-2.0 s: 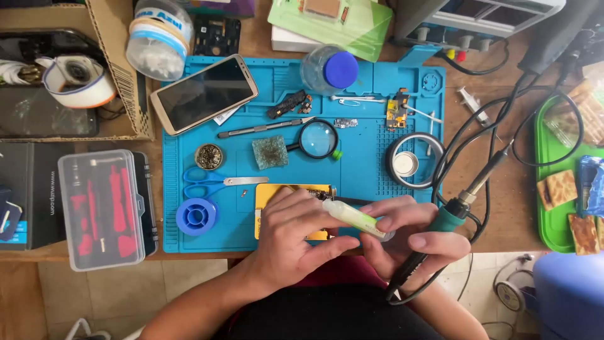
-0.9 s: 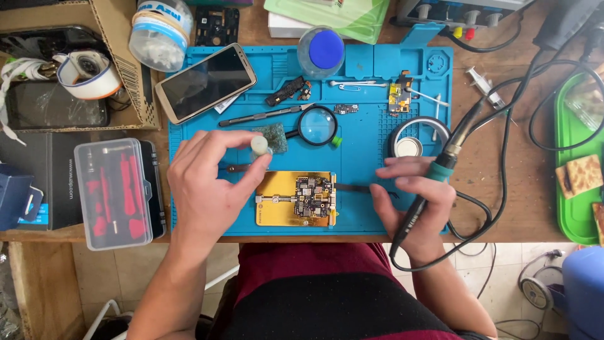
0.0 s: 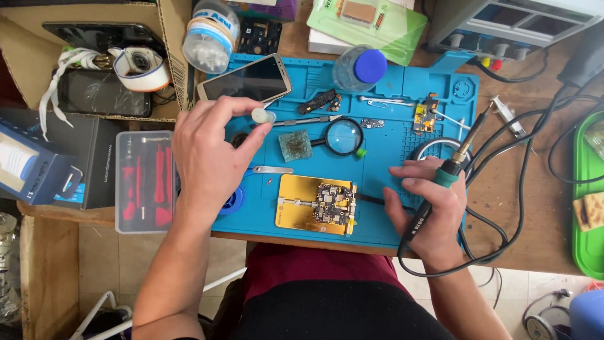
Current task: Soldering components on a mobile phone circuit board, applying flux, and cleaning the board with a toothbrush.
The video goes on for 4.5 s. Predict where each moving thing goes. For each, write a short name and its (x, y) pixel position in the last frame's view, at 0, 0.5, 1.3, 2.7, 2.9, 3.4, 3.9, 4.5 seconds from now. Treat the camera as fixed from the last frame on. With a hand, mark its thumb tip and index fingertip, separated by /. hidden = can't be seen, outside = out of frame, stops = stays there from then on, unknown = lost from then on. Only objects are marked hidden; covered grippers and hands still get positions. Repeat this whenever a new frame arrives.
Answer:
soldering iron with teal grip: (444, 178) (447, 180) (443, 182) (426, 211) (406, 221) (419, 213) stops
small flux bottle with green label: (262, 116) (295, 61) (294, 67) (298, 75) stops
blue solder wire spool: (232, 199) (232, 199) (232, 199) (269, 223) (316, 238) (337, 241) stops
left hand: (264, 121)/(257, 110) (301, 73)/(284, 60) (308, 80)/(283, 64) (292, 216)/(283, 203) (347, 239)/(347, 236) (368, 271)/(351, 226) (368, 262)/(354, 234) (369, 254)/(358, 233)
right hand: (384, 186)/(406, 184) (390, 192)/(413, 191) (392, 194)/(409, 192) (371, 229)/(392, 224) (354, 249)/(375, 241) (364, 236)/(390, 236) (367, 234)/(395, 234) (367, 239)/(397, 241)

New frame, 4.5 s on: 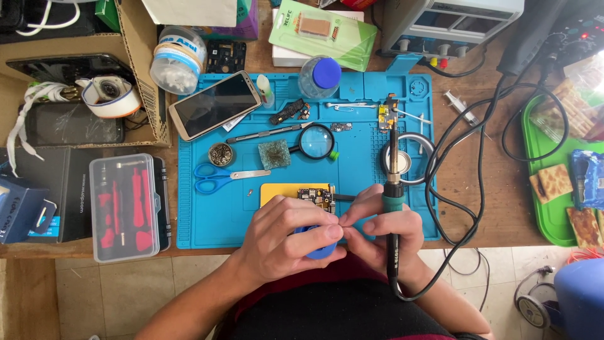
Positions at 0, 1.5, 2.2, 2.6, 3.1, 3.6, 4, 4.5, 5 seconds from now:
soldering iron with teal grip: (393, 202) (413, 203) (427, 187) (458, 204) (468, 222) (456, 216) (454, 214) (451, 215) (449, 215)
blue solder wire spool: (317, 242) (311, 238) (315, 222) (310, 203) hidden hidden hidden hidden hidden
left hand: (351, 249)/(336, 229) (347, 224)/(343, 220) (352, 208)/(343, 205) (342, 185)/(335, 182) (347, 183)/(344, 184) stops
right hand: (346, 234)/(373, 232) (359, 231)/(394, 232) (381, 221)/(413, 215) (503, 245)/(471, 189) (497, 228)/(485, 220) (485, 220)/(470, 212) (482, 218)/(470, 213) (480, 218)/(469, 212) (477, 218)/(468, 211)

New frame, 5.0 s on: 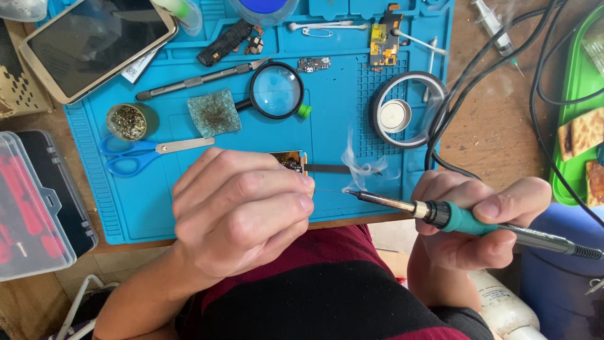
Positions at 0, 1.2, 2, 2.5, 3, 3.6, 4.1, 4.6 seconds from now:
soldering iron with teal grip: (461, 220) (387, 203) (382, 202) stops
left hand: (314, 182)/(304, 201) (218, 176)/(204, 185) (216, 168)/(207, 179) stops
right hand: (505, 236)/(489, 214) (401, 217)/(411, 203) (397, 215)/(408, 201) stops

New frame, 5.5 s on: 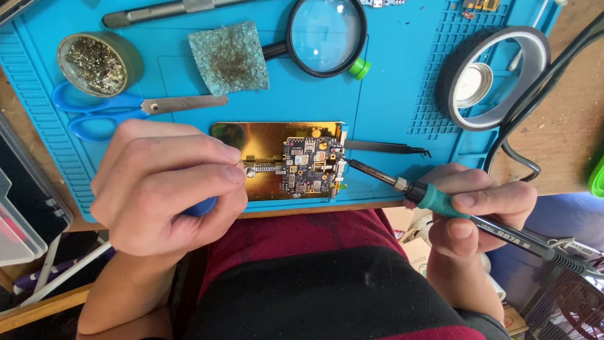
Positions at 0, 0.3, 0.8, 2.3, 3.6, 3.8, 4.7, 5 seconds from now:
soldering iron with teal grip: (435, 199) (435, 199) (439, 200) (437, 201) (470, 243) (468, 241) (459, 230) (442, 225)
blue solder wire spool: (199, 206) (200, 206) (200, 206) (204, 205) (301, 219) (302, 217) (274, 210) (236, 237)
left hand: (236, 148)/(238, 171) (239, 148)/(239, 171) (239, 148)/(239, 172) (243, 151)/(243, 172) (341, 212)/(350, 218) (343, 207)/(351, 217) (324, 197)/(323, 209) (278, 192)/(267, 203)
right hand: (461, 221)/(471, 206) (463, 220)/(471, 206) (468, 221)/(476, 207) (463, 222)/(474, 208) (481, 260)/(494, 241) (480, 259)/(492, 241) (464, 251)/(486, 236) (433, 237)/(456, 227)

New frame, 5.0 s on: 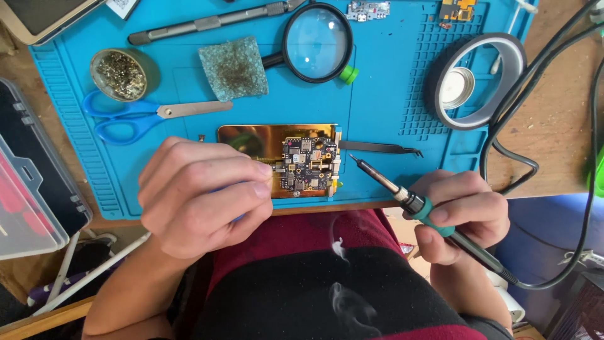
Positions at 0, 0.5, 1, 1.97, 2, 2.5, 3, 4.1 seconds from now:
soldering iron with teal grip: (431, 216) (433, 208) (424, 207) (422, 207) (421, 207) (421, 208) (478, 216) (434, 247)
blue solder wire spool: (236, 217) (219, 192) (222, 188) (222, 187) (222, 187) (222, 187) (171, 221) hidden
left hand: (273, 179)/(263, 187) (264, 186)/(256, 190) (270, 180)/(262, 186) (267, 181)/(260, 185) (268, 181)/(260, 185) (266, 187)/(260, 187) (164, 173)/(187, 191) (204, 321)/(178, 274)
right hand: (423, 228)/(445, 217) (439, 223)/(451, 209) (427, 222)/(442, 211) (427, 223)/(443, 212) (426, 223)/(443, 212) (427, 223)/(442, 212) (494, 245)/(498, 216) (412, 257)/(397, 251)

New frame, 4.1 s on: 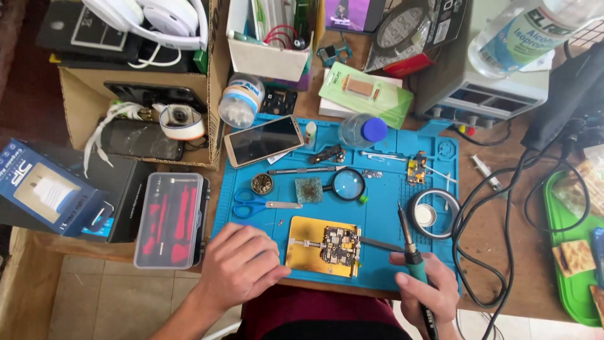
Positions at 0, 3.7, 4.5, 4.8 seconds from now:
soldering iron with teal grip: (417, 270) (422, 272) (420, 268) (430, 256)
open white cardboard box of supplies: (270, 33) (286, 26) (301, 13) (302, 74)
left hand: (291, 271)/(270, 265) (256, 51)/(255, 69) (280, 0)/(268, 6) (296, 47)/(286, 60)
right hand: (406, 281)/(396, 273) (398, 276)/(398, 264) (394, 284)/(397, 266) (421, 275)/(411, 254)

